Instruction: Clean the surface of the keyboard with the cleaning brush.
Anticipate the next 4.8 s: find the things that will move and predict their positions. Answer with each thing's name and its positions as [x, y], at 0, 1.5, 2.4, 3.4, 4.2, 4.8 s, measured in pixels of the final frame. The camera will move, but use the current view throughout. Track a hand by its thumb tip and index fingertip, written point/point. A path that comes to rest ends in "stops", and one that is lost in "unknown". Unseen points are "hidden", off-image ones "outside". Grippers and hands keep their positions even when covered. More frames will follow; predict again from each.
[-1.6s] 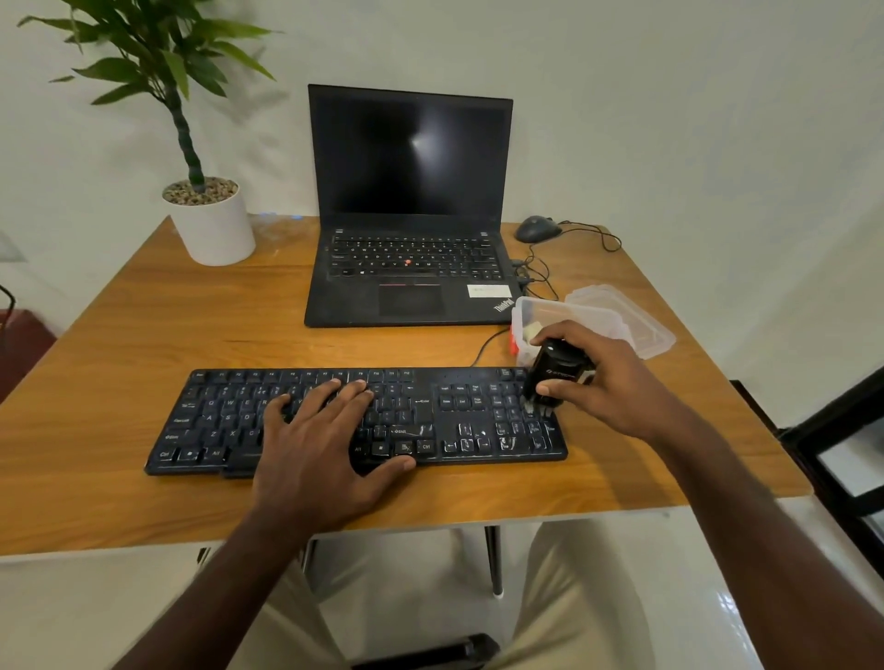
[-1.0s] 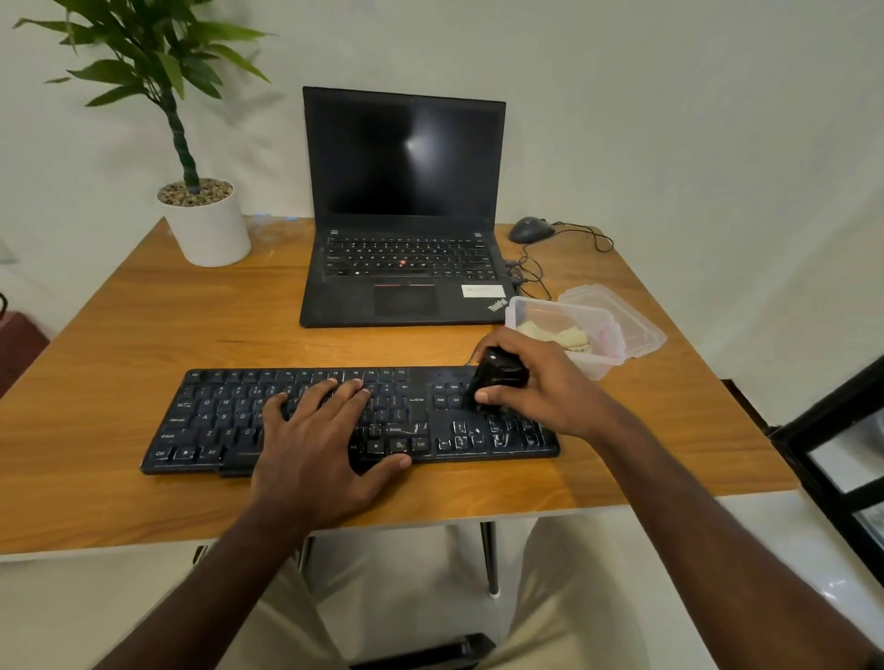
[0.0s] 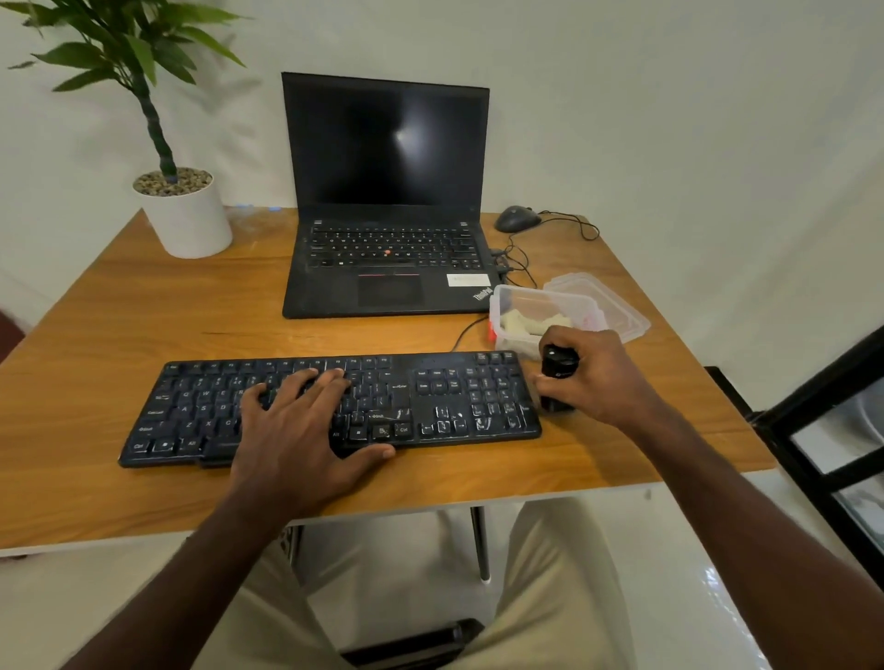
black cleaning brush: [558, 374] [504, 331] [193, 388] [147, 399] [214, 393] [161, 405]
left hand: [393, 441]/[342, 384] [407, 444]/[356, 379] [189, 475]/[168, 387] [194, 469]/[176, 391] [189, 474]/[179, 382] [189, 476]/[179, 394]
right hand: [530, 379]/[542, 365] [483, 345]/[485, 320] [151, 369]/[189, 357] [100, 400]/[130, 376] [168, 399]/[183, 375] [126, 408]/[141, 389]

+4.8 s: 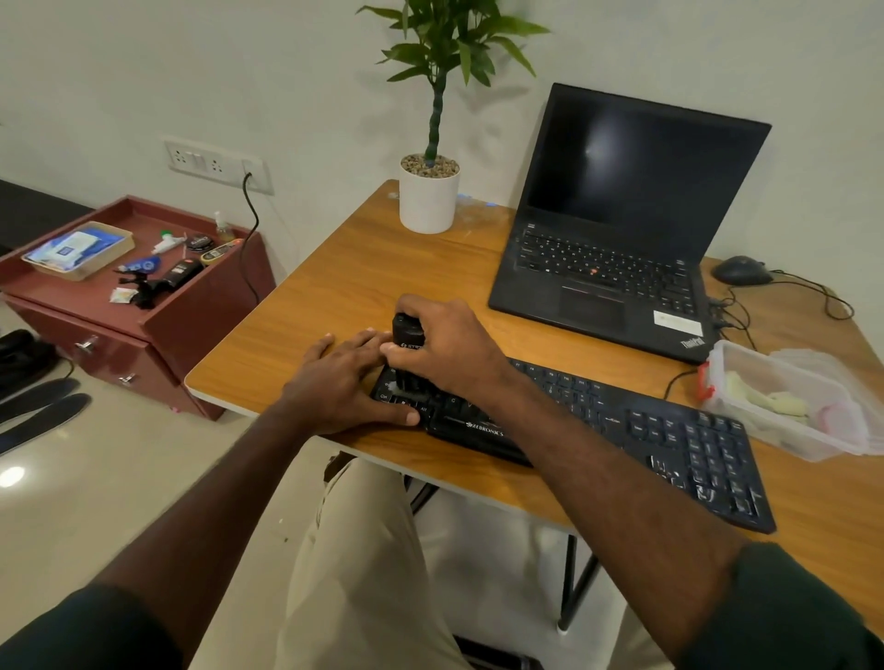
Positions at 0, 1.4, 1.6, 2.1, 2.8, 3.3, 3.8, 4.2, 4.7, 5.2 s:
black cleaning brush: [407, 351] [466, 366] [485, 370] [533, 364] [582, 398] [629, 402] [631, 411] [595, 399] [615, 407] [644, 421]
left hand: [416, 417]/[403, 344] [416, 417]/[411, 335] [414, 418]/[410, 336] [414, 416]/[410, 336] [414, 413]/[412, 337] [416, 413]/[412, 337] [414, 413]/[413, 339] [417, 415]/[413, 338] [536, 467]/[512, 391] [578, 472]/[542, 387]
right hand: [385, 344]/[398, 333] [435, 355]/[448, 341] [458, 368]/[471, 355] [501, 354]/[516, 342] [550, 388]/[567, 378] [594, 392]/[614, 376] [597, 402]/[617, 390] [568, 382]/[586, 376] [580, 395]/[600, 384] [606, 409]/[623, 397]

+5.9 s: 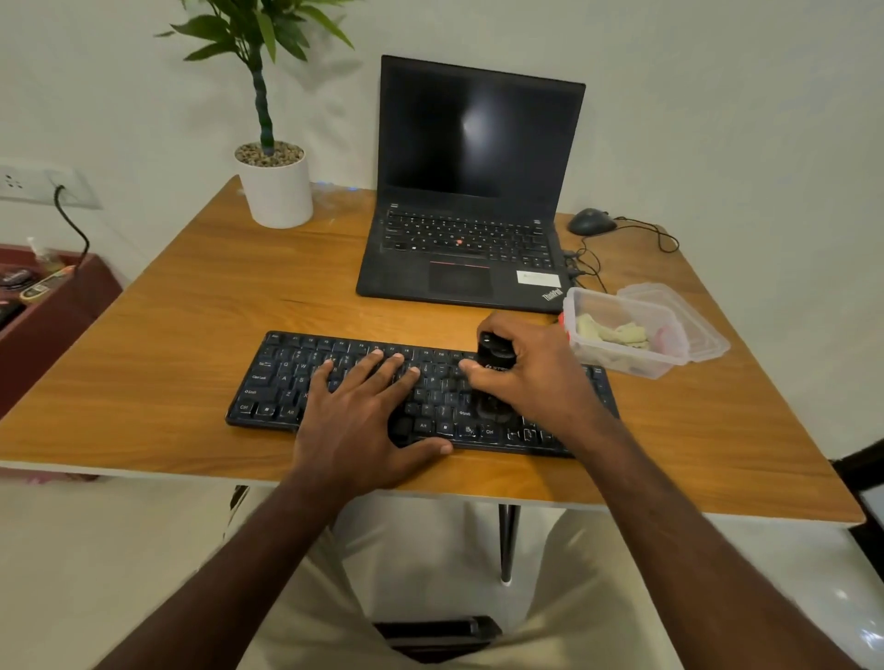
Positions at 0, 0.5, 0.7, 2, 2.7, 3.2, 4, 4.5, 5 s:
black cleaning brush: [493, 369] [532, 346] [507, 362] [523, 363] [543, 366] [542, 374] [521, 370] [535, 355] [533, 343]
left hand: [453, 438]/[413, 366] [436, 422]/[401, 352] [436, 419]/[401, 351] [436, 419]/[400, 354] [437, 419]/[401, 352] [435, 419]/[400, 353] [435, 419]/[401, 352] [435, 419]/[399, 353] [447, 409]/[400, 349]
right hand: [460, 364]/[476, 348] [504, 331]/[522, 318] [475, 361]/[490, 345] [491, 358]/[507, 342] [510, 359]/[528, 339] [532, 345]/[551, 348] [490, 376]/[501, 357] [500, 353]/[513, 335] [507, 334]/[522, 314]

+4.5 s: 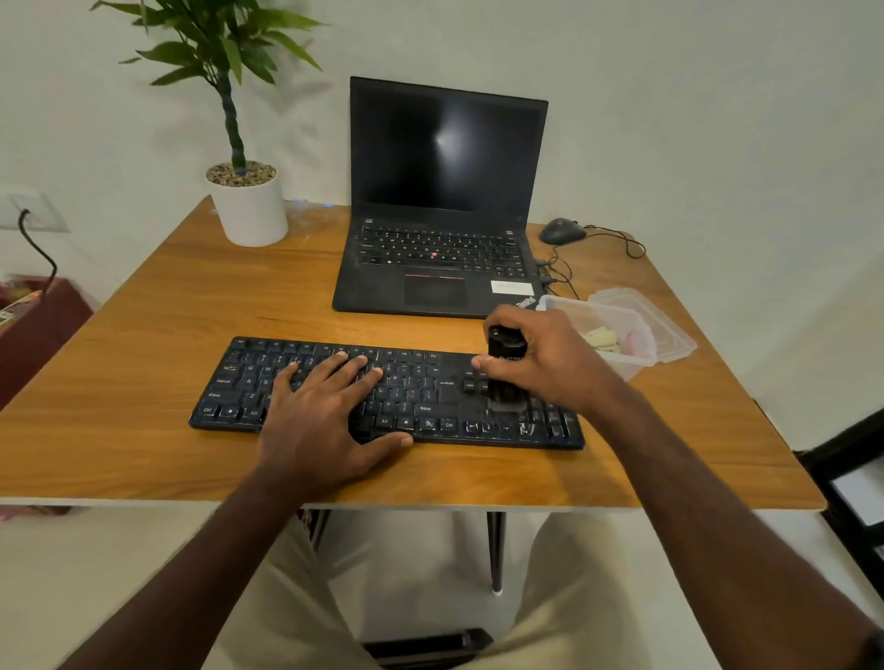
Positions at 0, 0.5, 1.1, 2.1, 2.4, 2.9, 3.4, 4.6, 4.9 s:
black cleaning brush: [507, 365] [503, 354] [509, 375] [556, 365] [510, 367] [495, 360] [553, 353] [541, 371] [512, 355]
left hand: [412, 432]/[376, 367] [424, 421]/[377, 364] [424, 419]/[379, 363] [424, 420]/[379, 365] [426, 420]/[378, 366] [423, 420]/[378, 367] [424, 420]/[378, 367] [425, 422]/[378, 368] [395, 417]/[348, 365]
right hand: [473, 364]/[484, 346] [478, 345]/[492, 325] [481, 371]/[491, 355] [526, 358]/[534, 343] [480, 359]/[496, 345] [464, 354]/[481, 339] [530, 337]/[548, 332] [510, 372]/[520, 355] [479, 346]/[495, 328]

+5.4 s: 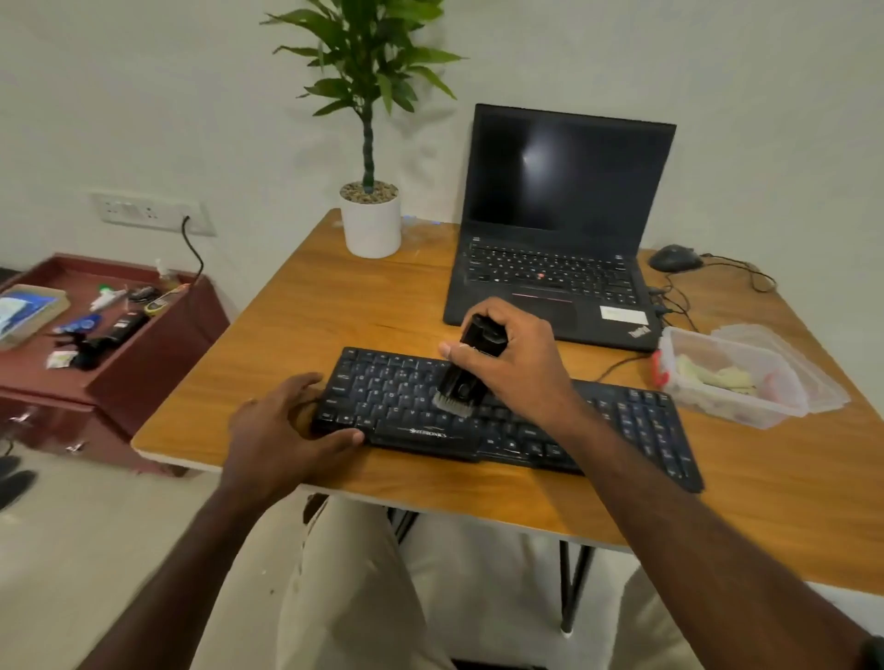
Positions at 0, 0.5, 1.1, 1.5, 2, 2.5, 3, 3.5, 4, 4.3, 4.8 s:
black cleaning brush: [470, 365] [310, 391] [312, 384] [357, 360] [421, 391] [422, 401] [395, 380] [451, 386] [465, 398] [393, 390] [447, 400]
left hand: [361, 435]/[321, 374] [339, 445]/[335, 372] [345, 440]/[333, 372] [344, 437]/[333, 362] [347, 432]/[334, 361] stops
right hand: [444, 344]/[464, 337] [277, 397]/[296, 369] [280, 392]/[297, 367] [320, 348]/[340, 330] [382, 393]/[395, 370] [392, 405]/[405, 386] [361, 377]/[382, 351] [414, 383]/[434, 357] [423, 397]/[440, 376] [357, 397]/[373, 366] [413, 403]/[426, 381]

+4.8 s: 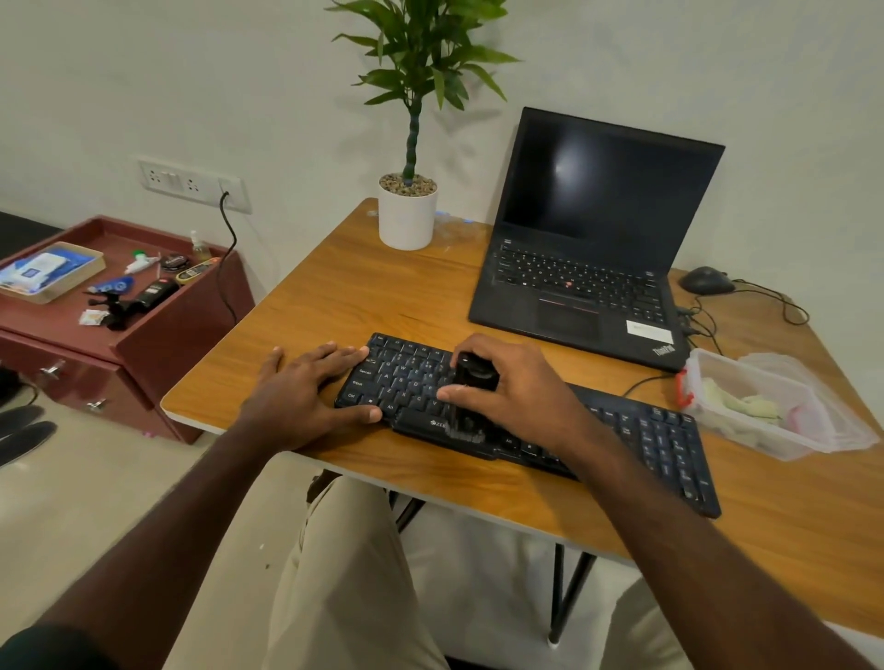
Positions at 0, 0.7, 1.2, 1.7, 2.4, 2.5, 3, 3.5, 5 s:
black cleaning brush: [472, 394] [539, 390] [572, 412] [585, 424] [618, 417] [592, 440] [645, 396] [602, 411] [657, 415]
left hand: [376, 410]/[363, 345] [377, 411]/[364, 346] [410, 417]/[389, 340] [528, 454]/[493, 378] [528, 450]/[495, 379] [528, 452]/[495, 379] [525, 441]/[491, 370] stops
right hand: [439, 393]/[454, 373] [506, 388]/[521, 372] [541, 408]/[554, 393] [552, 423]/[563, 405] [588, 404]/[604, 389] [560, 429]/[574, 410] [646, 354]/[658, 354] [588, 399]/[602, 384] [640, 407]/[652, 399]

